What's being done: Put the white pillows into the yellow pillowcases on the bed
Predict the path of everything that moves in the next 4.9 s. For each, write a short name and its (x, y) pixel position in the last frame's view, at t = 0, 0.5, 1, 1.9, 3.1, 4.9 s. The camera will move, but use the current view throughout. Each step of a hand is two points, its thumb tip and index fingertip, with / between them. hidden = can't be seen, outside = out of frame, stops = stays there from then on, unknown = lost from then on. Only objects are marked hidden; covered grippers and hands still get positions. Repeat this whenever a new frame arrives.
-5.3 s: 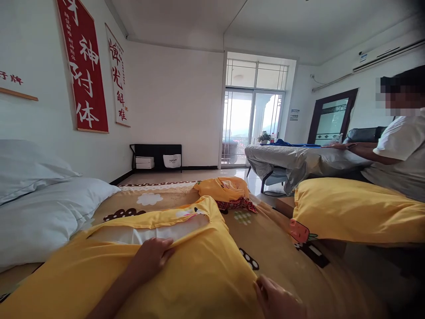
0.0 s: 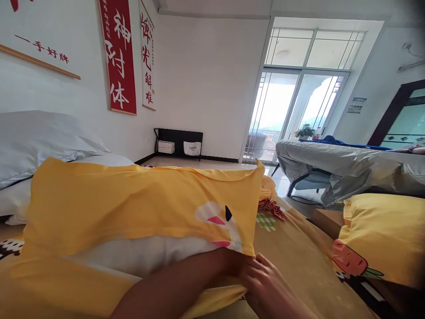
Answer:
yellow pillowcase: (139, 226) (151, 235) (157, 233) (188, 257) (187, 242) (191, 253)
right hand: (243, 285)/(243, 292) (254, 264)/(249, 266) (248, 234)/(241, 235) (242, 222)/(243, 228) (229, 209)/(228, 219) (214, 213)/(212, 209)

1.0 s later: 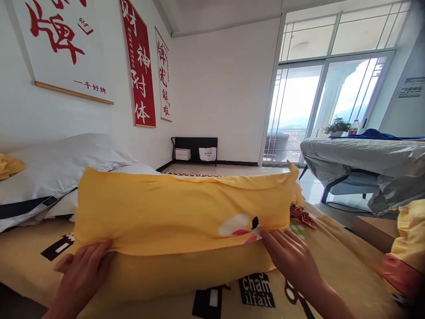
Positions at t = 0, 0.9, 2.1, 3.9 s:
yellow pillowcase: (183, 230) (210, 257) (208, 243) (213, 254)
left hand: (116, 242)/(117, 239) (172, 209)/(170, 215) (173, 205)/(170, 214) (196, 203)/(195, 203)
right hand: (268, 236)/(261, 237) (264, 226)/(265, 233) (249, 213)/(249, 223) (233, 216)/(231, 212)

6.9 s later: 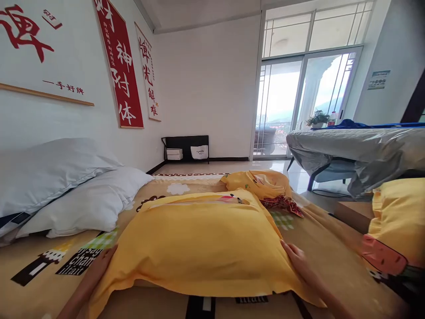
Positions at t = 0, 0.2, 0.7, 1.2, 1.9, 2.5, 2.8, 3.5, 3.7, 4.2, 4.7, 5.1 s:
yellow pillowcase: (199, 244) (199, 241) (200, 257) (202, 281) (199, 279) (199, 282) (197, 281) (200, 253) stops
right hand: (282, 242)/(279, 251) (299, 258)/(300, 270) unknown

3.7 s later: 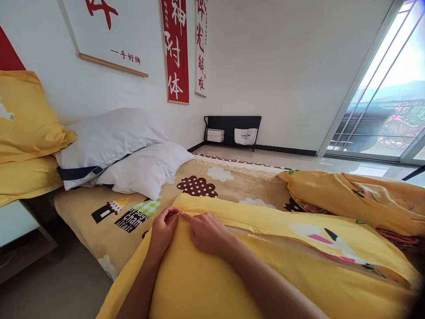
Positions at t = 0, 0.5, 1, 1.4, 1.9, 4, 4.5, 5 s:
yellow pillowcase: (249, 270) (250, 272) (249, 271) (249, 272) (249, 268) (248, 271) (252, 271) (259, 271)
left hand: (179, 214)/(179, 211) (178, 215)/(179, 213) (177, 216)/(179, 213) (177, 216)/(179, 213) (173, 205)/(173, 208) (179, 218)/(180, 213) (178, 218)/(179, 219) (180, 220)/(181, 223)
right hand: (195, 229)/(183, 219) (193, 230)/(182, 219) (193, 231)/(184, 224) (193, 230)/(183, 221) (193, 230)/(185, 221) (185, 219)/(182, 220) unknown

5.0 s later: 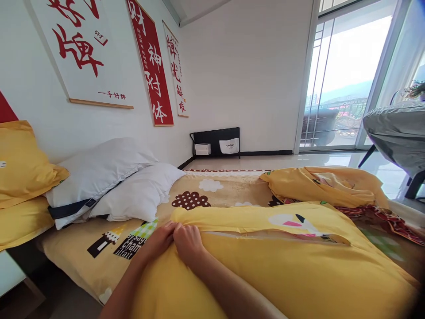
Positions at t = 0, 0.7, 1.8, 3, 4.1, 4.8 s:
yellow pillowcase: (252, 266) (256, 268) (256, 270) (248, 282) (243, 281) (242, 270)
left hand: (178, 233)/(178, 236) (174, 222)/(173, 229) (171, 227)/(171, 237) (165, 229)/(166, 236) (328, 245)/(310, 228) (324, 246)/(320, 245)

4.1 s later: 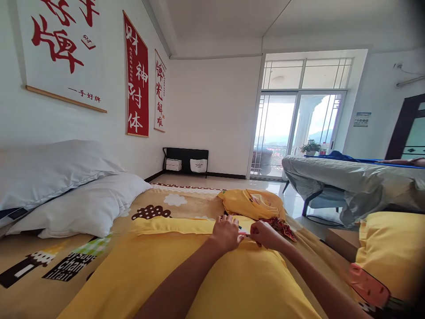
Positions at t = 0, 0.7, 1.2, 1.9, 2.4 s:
left hand: (242, 237)/(236, 228) (242, 240)/(241, 241) (238, 249)/(242, 245) (159, 235)/(163, 226) (203, 240)/(205, 233)
right hand: (254, 238)/(254, 242) (268, 245)/(266, 246) (243, 233)/(240, 227) (245, 237)/(243, 229) (214, 238)/(210, 232)

